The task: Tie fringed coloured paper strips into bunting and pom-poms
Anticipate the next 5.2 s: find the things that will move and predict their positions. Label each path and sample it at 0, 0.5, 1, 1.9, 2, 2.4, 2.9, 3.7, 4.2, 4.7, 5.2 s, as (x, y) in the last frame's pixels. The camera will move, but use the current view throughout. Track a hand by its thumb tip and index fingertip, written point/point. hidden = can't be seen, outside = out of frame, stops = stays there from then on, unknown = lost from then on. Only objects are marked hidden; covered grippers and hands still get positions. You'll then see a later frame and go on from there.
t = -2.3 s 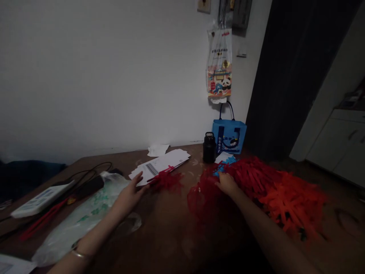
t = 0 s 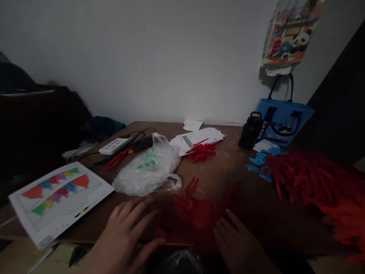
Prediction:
red fringed paper tassel: (200, 215) (204, 207) (204, 205) (207, 204) (208, 205) (205, 209) (205, 211) (207, 211) (206, 217) stops
left hand: (162, 236)/(167, 213) (194, 227)/(196, 231) (189, 199)/(192, 196) (205, 223)/(209, 215) (208, 230)/(209, 218) (200, 220)/(199, 226) (192, 204)/(193, 207) (205, 222)/(205, 215) (193, 216)/(194, 221) (191, 207)/(193, 207) (198, 215)/(201, 219)
right hand: (228, 241)/(214, 234) (224, 222)/(216, 224) (218, 199)/(220, 207) (217, 217)/(213, 223) (219, 217)/(215, 224) (218, 222)/(216, 230) (225, 206)/(223, 214) (216, 214)/(212, 218) (223, 214)/(221, 222) (226, 209)/(222, 212) (212, 211)/(213, 218)

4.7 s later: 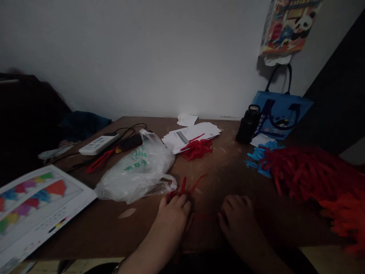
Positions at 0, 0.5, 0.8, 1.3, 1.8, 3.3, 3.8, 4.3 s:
red fringed paper tassel: (204, 218) (204, 219) (202, 220) (206, 221) (206, 220) hidden hidden (226, 233)
left hand: (188, 210)/(189, 209) (196, 219)/(199, 224) (196, 218)/(197, 227) (191, 215)/(194, 218) (201, 217)/(201, 220) (161, 198)/(172, 190) (153, 161)/(150, 162) (205, 244)/(204, 237)
right hand: (225, 210)/(221, 213) (211, 214)/(211, 221) (208, 214)/(208, 225) (224, 212)/(220, 218) (211, 218)/(211, 222) unknown

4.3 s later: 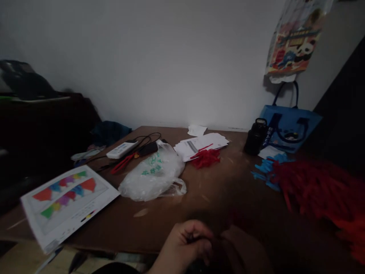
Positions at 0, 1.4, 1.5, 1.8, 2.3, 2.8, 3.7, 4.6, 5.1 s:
red fringed paper tassel: (231, 227) (236, 224) (236, 224) (236, 224) (237, 223) (236, 216) (207, 153) stops
stack of red fringed paper: (318, 188) (318, 188) (318, 188) (318, 188) (318, 188) (318, 188) (318, 188) (258, 147) (256, 150)
left hand: (212, 244)/(211, 240) (211, 249)/(215, 256) (211, 249)/(215, 256) (209, 251)/(212, 255) (211, 249)/(210, 255) (200, 243)/(207, 251) (267, 187)/(283, 177) (258, 139)/(258, 141) (263, 161)/(271, 150)

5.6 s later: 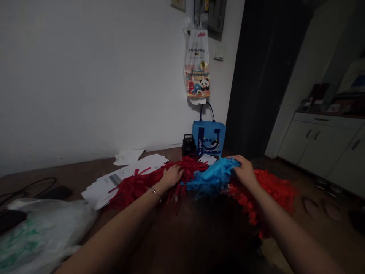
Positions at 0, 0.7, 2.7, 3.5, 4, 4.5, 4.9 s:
stack of red fringed paper: (181, 174) (179, 183) stops
stack of blue fringed paper: (214, 176) (214, 216) (156, 254) stops
left hand: (187, 171)/(186, 166) (189, 204)/(201, 196) outside outside outside outside outside
right hand: (234, 167)/(225, 160) (238, 213)/(232, 216) outside outside outside outside outside

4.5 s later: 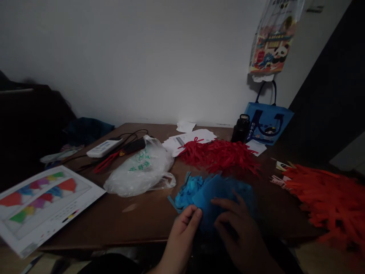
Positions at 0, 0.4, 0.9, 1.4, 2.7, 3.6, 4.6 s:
left hand: (201, 210)/(202, 217) (202, 210)/(202, 214) (208, 213)/(202, 217) (207, 219)/(205, 227) (211, 217)/(205, 224) (211, 218)/(205, 226) (213, 222)/(205, 225)
right hand: (220, 224)/(217, 226) (220, 220)/(217, 227) (225, 216)/(222, 220) (213, 228)/(214, 219) (219, 224)/(216, 229) (218, 227)/(217, 232) (223, 226)/(221, 230)

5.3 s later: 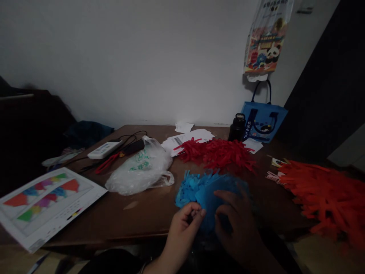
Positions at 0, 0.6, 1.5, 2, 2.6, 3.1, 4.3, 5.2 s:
left hand: (208, 210)/(202, 218) (206, 211)/(201, 217) (206, 211)/(201, 218) (203, 212)/(203, 221) (205, 219)/(207, 223) (207, 213)/(202, 226) (209, 213)/(198, 227) (207, 210)/(206, 220)
right hand: (221, 215)/(217, 217) (210, 226)/(210, 225) (221, 215)/(220, 220) (227, 212)/(224, 216) (224, 215)/(223, 221) (218, 222)/(217, 226) (220, 210)/(218, 214) (220, 210)/(218, 213)

